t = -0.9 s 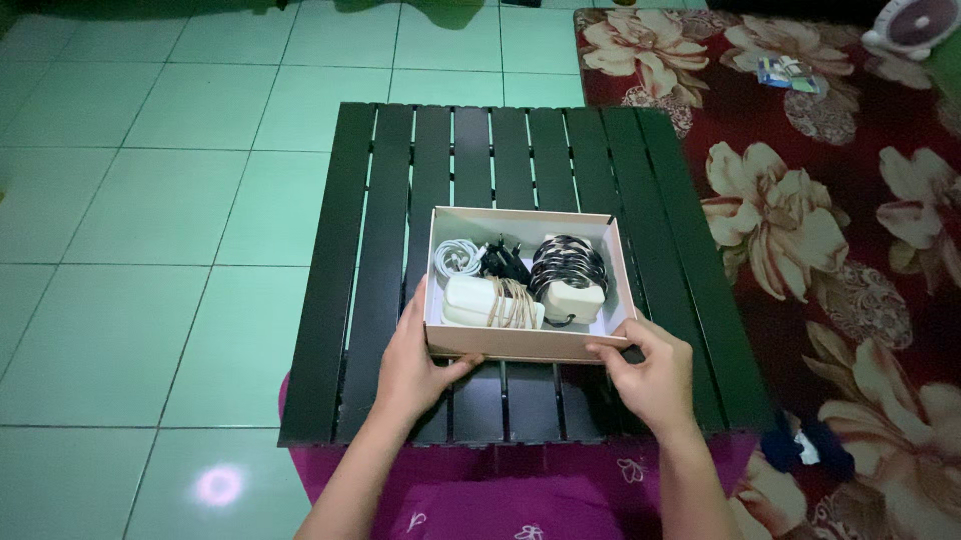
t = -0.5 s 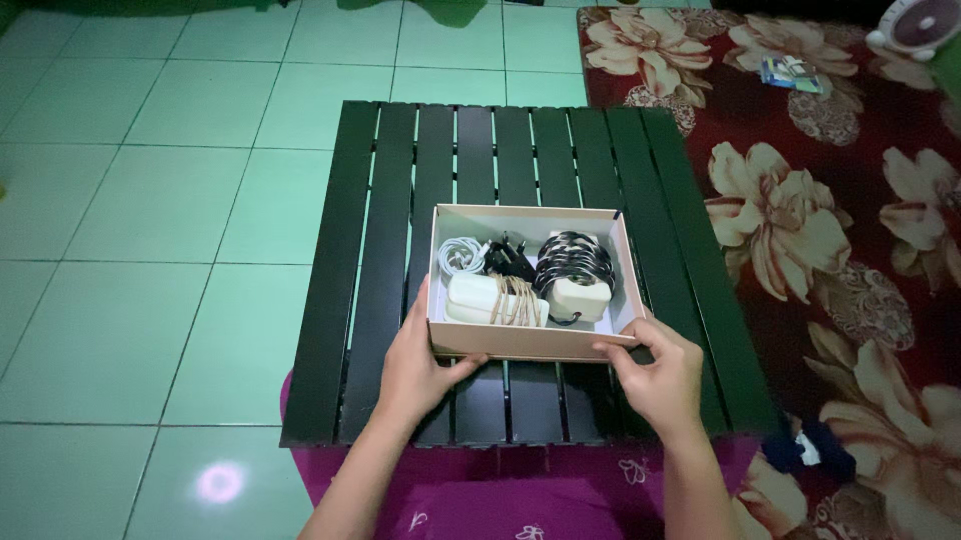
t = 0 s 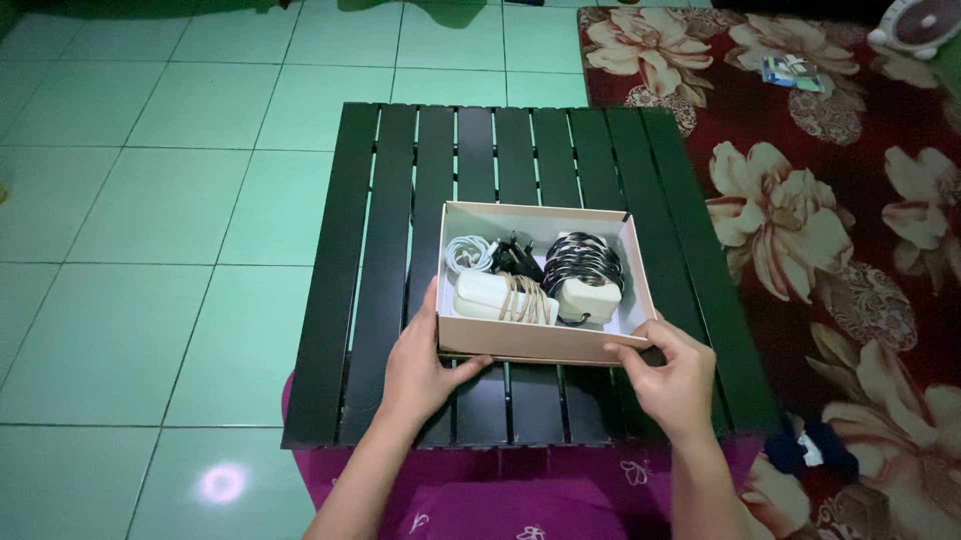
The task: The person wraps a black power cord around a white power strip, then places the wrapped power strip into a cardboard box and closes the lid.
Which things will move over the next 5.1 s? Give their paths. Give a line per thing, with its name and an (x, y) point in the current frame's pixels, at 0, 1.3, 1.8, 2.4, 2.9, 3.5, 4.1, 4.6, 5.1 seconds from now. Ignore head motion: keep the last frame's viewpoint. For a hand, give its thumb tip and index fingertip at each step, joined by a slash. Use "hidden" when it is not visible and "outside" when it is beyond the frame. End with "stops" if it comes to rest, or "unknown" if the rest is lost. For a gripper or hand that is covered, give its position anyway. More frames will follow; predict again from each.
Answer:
pink cardboard box with cords and chargers: (544, 283) (527, 249) (468, 272) (438, 252) (483, 255) (508, 254) (506, 257) (515, 314) (515, 314)
pink box lid with gold lettering: hidden (573, 337) (573, 337) (598, 308) (731, 276) (696, 261) (654, 264) (501, 307) (523, 246)
left hand: (491, 363)/(434, 273) (456, 353)/(410, 284) (371, 320)/(376, 285) (346, 318)/(347, 280) (396, 303)/(394, 271) (422, 290)/(422, 258) (426, 292)/(426, 263) (405, 341)/(397, 297) (420, 339)/(355, 280)
right hand: (615, 343)/(634, 345) (602, 323)/(615, 324) (554, 329)/(565, 311) (620, 370)/(617, 361) (732, 335)/(733, 327) (701, 335)/(705, 327) (667, 340)/(668, 330) (561, 378)/(557, 375) (586, 317)/(567, 304)

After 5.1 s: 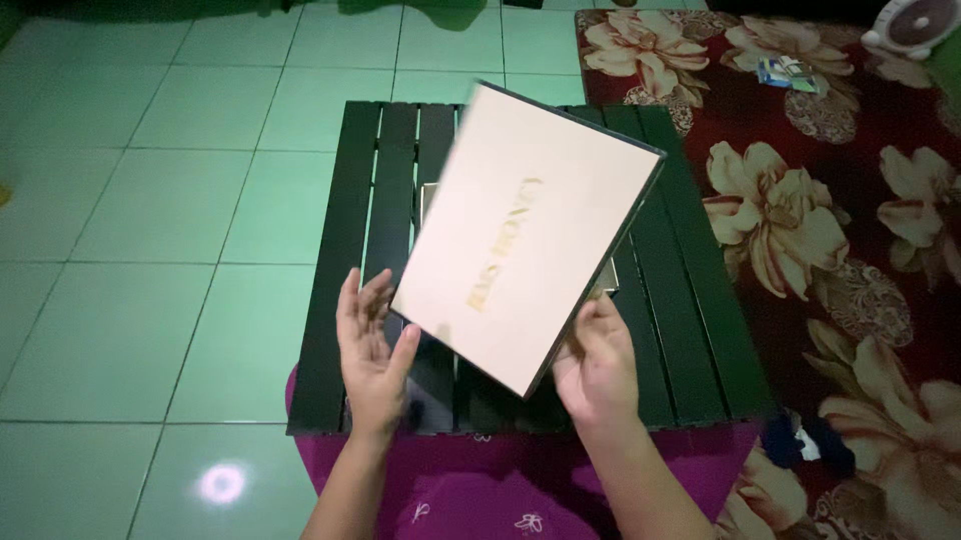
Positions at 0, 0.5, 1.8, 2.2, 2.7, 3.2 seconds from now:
left hand: (420, 327)/(357, 269) (452, 336)/(388, 280) (430, 243)/(417, 210) (428, 258)/(414, 219) (448, 256)/(428, 209) (482, 247)/(437, 199)
right hand: (584, 308)/(565, 295) (570, 306)/(564, 279) (596, 271)/(619, 237) (591, 279)/(613, 242) (573, 279)/(600, 235) (549, 250)/(592, 204)

